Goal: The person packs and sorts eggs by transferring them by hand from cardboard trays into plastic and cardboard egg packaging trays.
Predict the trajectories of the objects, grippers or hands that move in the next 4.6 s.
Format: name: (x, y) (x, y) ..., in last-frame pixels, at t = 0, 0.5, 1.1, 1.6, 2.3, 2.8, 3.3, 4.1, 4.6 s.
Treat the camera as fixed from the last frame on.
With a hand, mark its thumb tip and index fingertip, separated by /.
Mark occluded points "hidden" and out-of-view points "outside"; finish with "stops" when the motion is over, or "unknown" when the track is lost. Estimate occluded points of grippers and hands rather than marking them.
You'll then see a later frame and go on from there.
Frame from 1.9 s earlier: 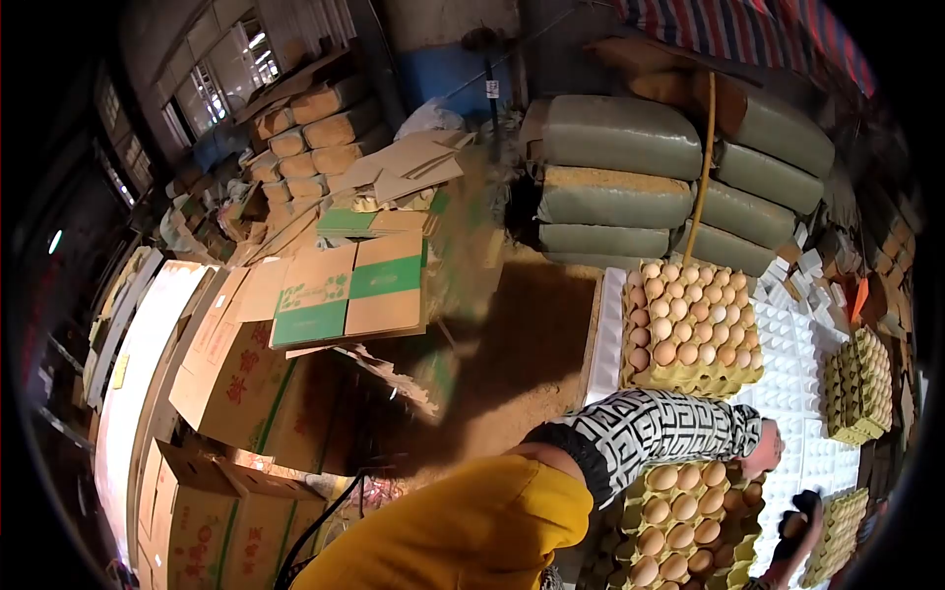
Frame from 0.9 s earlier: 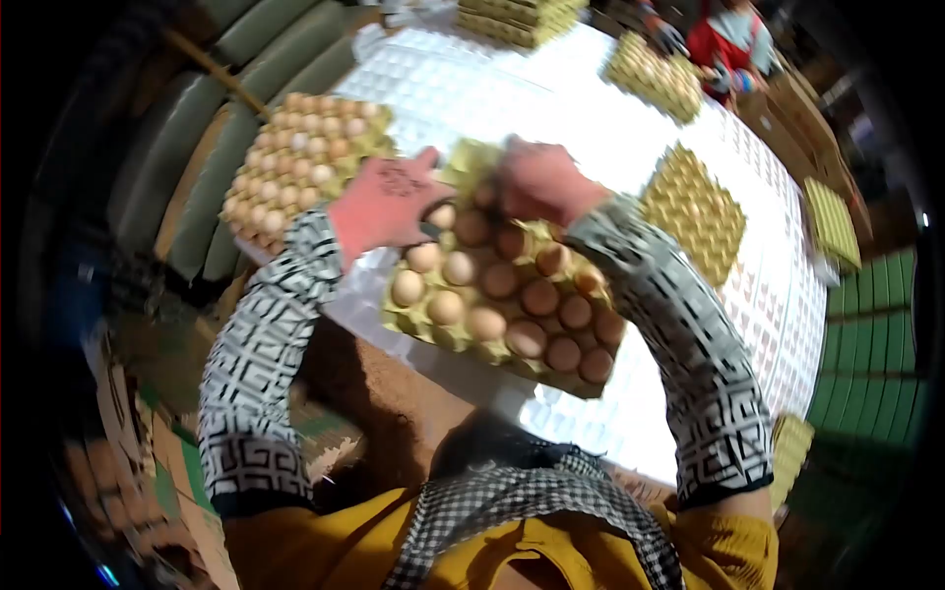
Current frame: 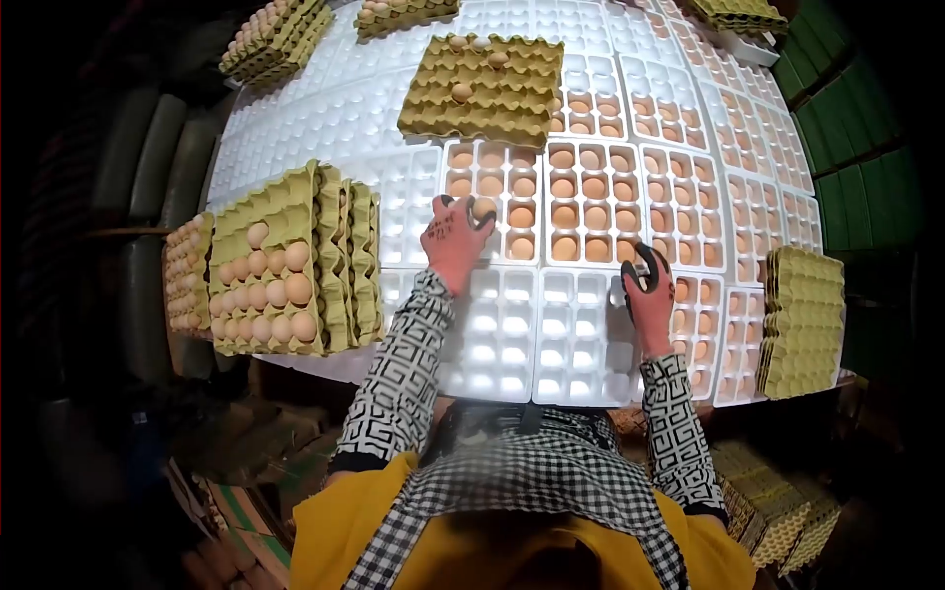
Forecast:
pair of brown eggs: (481, 209) (458, 212) hidden hidden hidden hidden hidden hidden hidden
pair of brown eggs: (638, 265) (500, 215) hidden hidden hidden hidden hidden hidden hidden
pair of brown eggs: hidden hidden hidden hidden (227, 272) (175, 275) (225, 274) (441, 285) (429, 288)
pair of brown eggs: hidden hidden hidden hidden (220, 226) (266, 236) (284, 257) (529, 251) (496, 287)
left hand: (494, 222)/(469, 201) (461, 216)/(445, 182) (222, 302)/(202, 268) (257, 280)/(246, 256) (226, 289)/(227, 251) (174, 276)/(185, 253) (223, 290)/(219, 259) (448, 309)/(431, 276) (451, 315)/(452, 293)
right hand: (625, 273)/(639, 247) (492, 258)/(495, 224) (271, 275)/(252, 225) (227, 209)/(233, 180) (207, 206)/(209, 202) (282, 277)/(273, 250) (284, 265)/(288, 234) (513, 273)/(533, 246) (504, 329)/(508, 301)

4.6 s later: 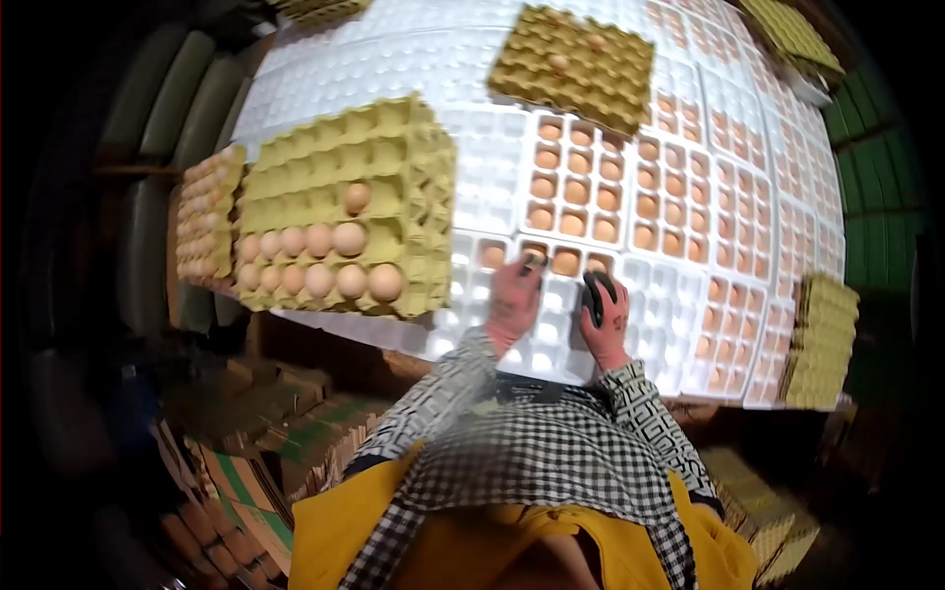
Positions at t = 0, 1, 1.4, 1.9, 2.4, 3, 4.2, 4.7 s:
pair of brown eggs: (350, 260) (301, 284) (345, 258) (512, 352) (654, 279) (661, 279) hidden hidden
pair of brown eggs: (306, 240) (293, 243) (288, 243) (371, 359) (625, 304) (599, 304) hidden hidden
pair of pale eggs: hidden hidden hidden (254, 262) (254, 262) (254, 262) (226, 253) (240, 273)
pair of brown eggs: hidden hidden hidden (283, 272) (283, 272) (283, 272) (269, 256) (480, 286)
left hand: (533, 287)/(540, 264) (278, 299)/(281, 253) (265, 257)/(266, 213) (367, 388)/(358, 325) (630, 332)/(628, 295) (614, 309)/(613, 277) (219, 249)/(218, 224) (247, 295)/(236, 257)
right hand: (584, 308)/(593, 280) (316, 279)/(304, 250) (351, 280)/(347, 212) (505, 387)/(511, 339) (658, 298)/(681, 264) (664, 303)/(663, 277) (268, 260)/(277, 237) (265, 286)/(263, 262)

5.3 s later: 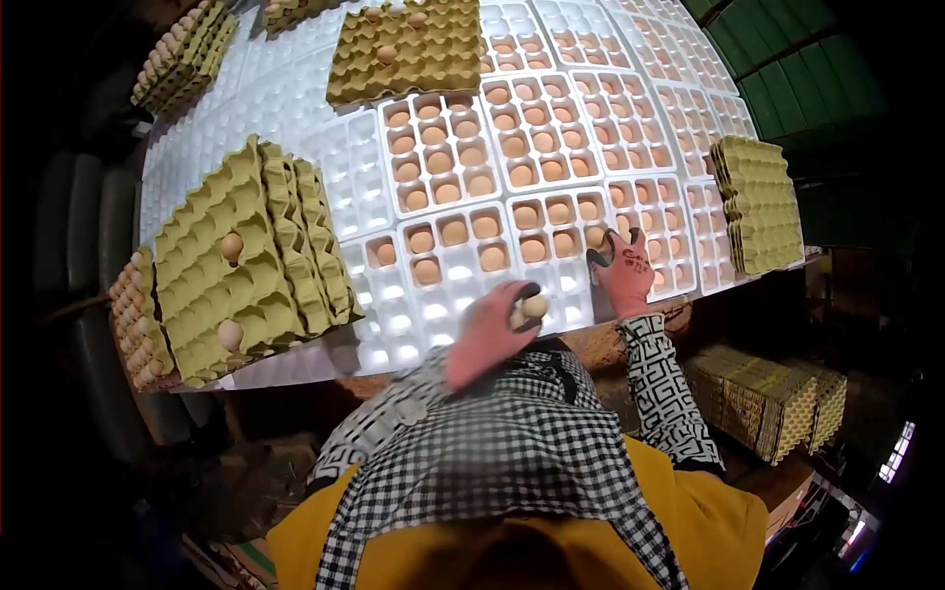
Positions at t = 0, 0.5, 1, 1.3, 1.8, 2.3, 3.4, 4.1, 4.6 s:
yellow-green cardboard egg tray: (222, 265) (222, 265) (222, 265) (222, 265) (222, 265) (242, 272) (763, 193) stops
pale egg: (230, 335) (230, 335) (223, 335) (218, 335) (222, 202) hidden hidden hidden hidden
pair of pale eggs: (530, 310) (541, 284) hidden hidden hidden hidden hidden hidden hidden
pair of brown eggs: (598, 237) (596, 269) hidden hidden hidden hidden hidden hidden hidden
pale egg: hidden hidden hidden hidden hidden hidden hidden (167, 285) (195, 199)
pair of brown eggs: hidden hidden hidden hidden hidden hidden hidden (221, 226) (238, 183)
left hand: (538, 324)/(531, 283) (564, 332)/(579, 305) (247, 364)/(230, 325) (216, 365)/(194, 331) (217, 267)/(182, 217) (177, 339)/(159, 327) (282, 296)/(262, 255) (156, 292)/(157, 272) (184, 210)/(192, 190)
right hand: (595, 263)/(612, 235) (590, 281)/(596, 254) (282, 332)/(248, 289) (217, 274)/(198, 256) (212, 206)/(215, 175) (410, 27)/(424, 17) (774, 255)/(783, 256) (298, 264)/(278, 201) (256, 207)/(248, 186)

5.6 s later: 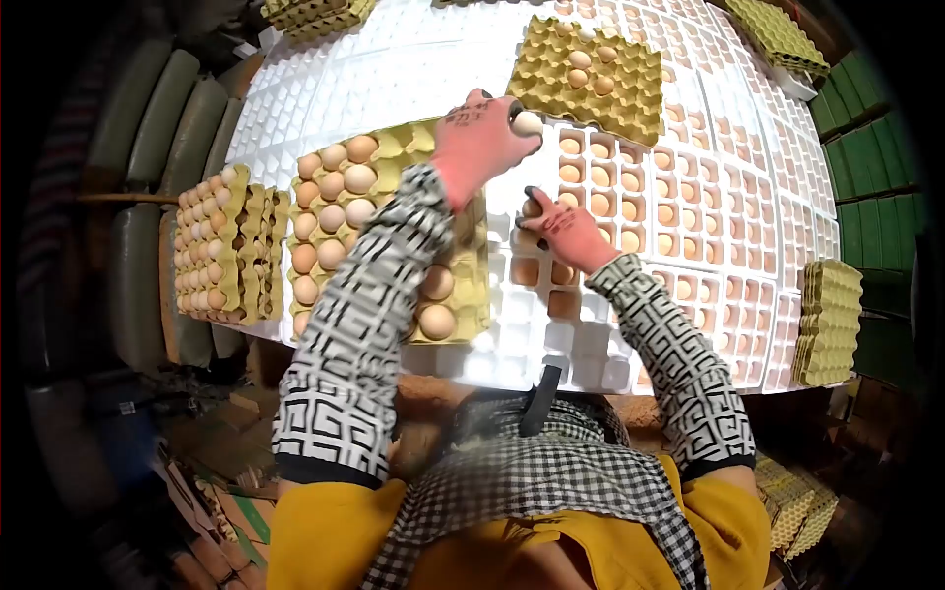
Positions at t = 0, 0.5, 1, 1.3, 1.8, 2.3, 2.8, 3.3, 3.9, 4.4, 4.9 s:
pair of brown eggs: hidden hidden hidden hidden (255, 165) (271, 186) (340, 182) (468, 317) (524, 279) (520, 321) (520, 321)
pair of pale eggs: hidden hidden hidden hidden (324, 172) (348, 139) (438, 126) (608, 307) (602, 338) hidden hidden
left hand: (538, 143)/(512, 113) (531, 134)/(509, 111) (503, 66)/(499, 56) (341, 85)/(341, 77) (221, 163)/(235, 152) (251, 176)/(264, 162) (322, 196)/(324, 162) (496, 358)/(479, 286) (547, 315)/(549, 287) (408, 355)/(390, 321) (336, 289)/(331, 255)
right hand: (544, 233)/(523, 221) (582, 173)/(591, 150) (562, 137)/(577, 112) (429, 144)/(419, 95) (323, 122)/(336, 108) (342, 150)/(346, 142) (440, 136)/(452, 122) (603, 332)/(613, 304) (607, 358)/(614, 333) (527, 371)/(519, 332) (471, 255)/(451, 211)

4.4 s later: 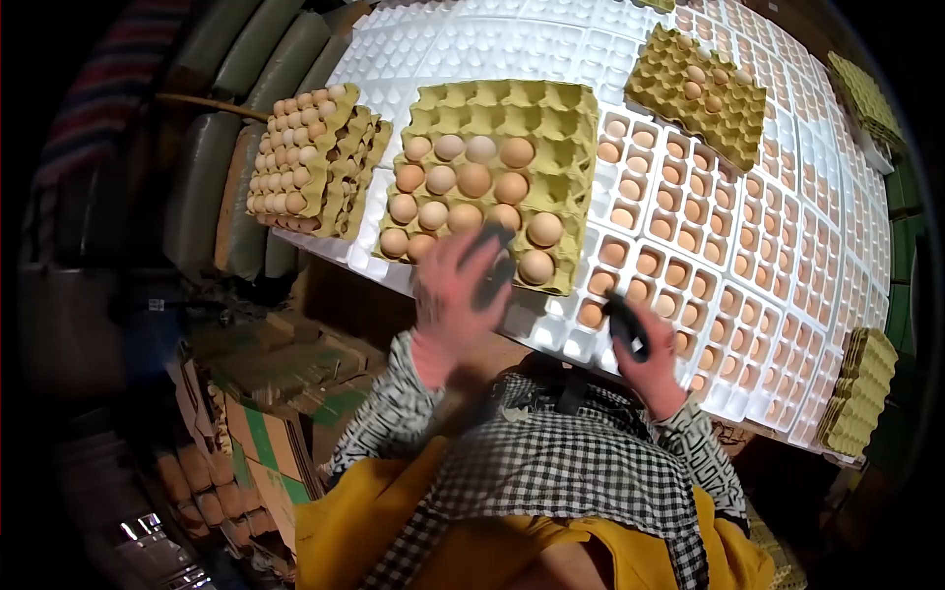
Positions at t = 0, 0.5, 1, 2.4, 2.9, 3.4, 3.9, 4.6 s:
pair of brown eggs: hidden (601, 189) (532, 156) (735, 417) (761, 404) hidden hidden hidden
pair of brown eggs: hidden (443, 194) (484, 220) (678, 383) (664, 347) hidden hidden hidden
pair of brown eggs: hidden hidden hidden hidden hidden hidden (389, 204) (394, 255)
left hand: (509, 287)/(505, 246) (455, 204)/(456, 172) (489, 232)/(485, 188) (666, 400)/(684, 370) (655, 359)/(671, 336) (558, 331)/(559, 298) (365, 219)/(382, 191) (390, 286)/(424, 218)
right hand: (610, 338)/(613, 297) (608, 200)/(595, 158) (536, 156)/(546, 115) (713, 421)/(738, 409) (752, 404)/(769, 391) (709, 358)/(731, 324) (506, 247)/(514, 195) (487, 157)/(494, 136)

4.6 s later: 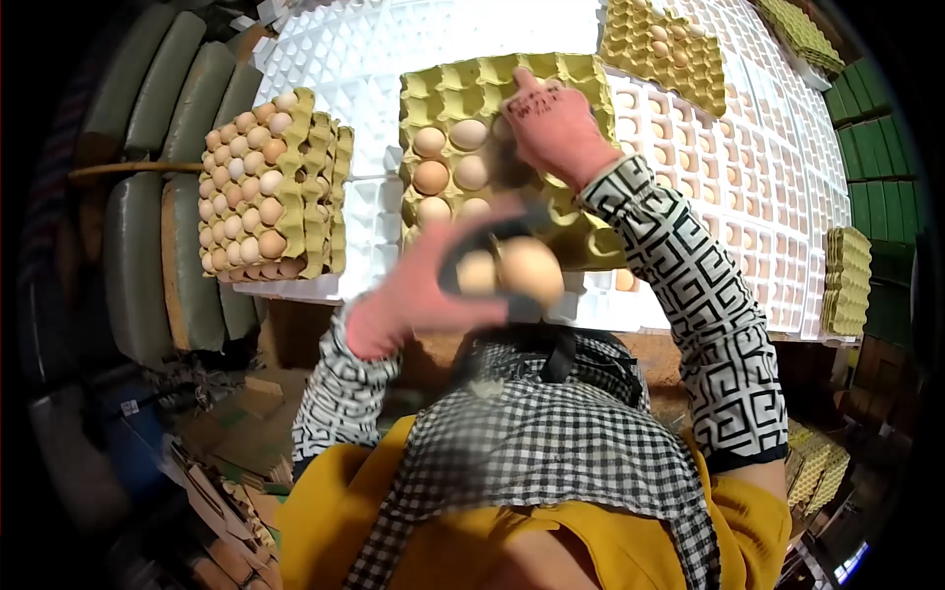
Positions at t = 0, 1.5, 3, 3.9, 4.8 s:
stack of cardboard egg trays: (509, 159) (517, 172) (758, 222) stops
pair of brown eggs: (430, 159) (419, 169) (763, 212) (767, 237) (532, 74)
pair of pale eggs: (470, 153) (456, 163) (749, 212) (753, 270) (575, 75)
left hand: (520, 313)/(533, 219) (403, 201)/(406, 182) (758, 215)/(753, 180) (741, 278)/(751, 247) (528, 66)/(515, 44)
right hand: (519, 139)/(520, 116) (614, 202)/(616, 168) (781, 217)/(780, 199) (777, 293)/(777, 264) (571, 70)/(567, 62)

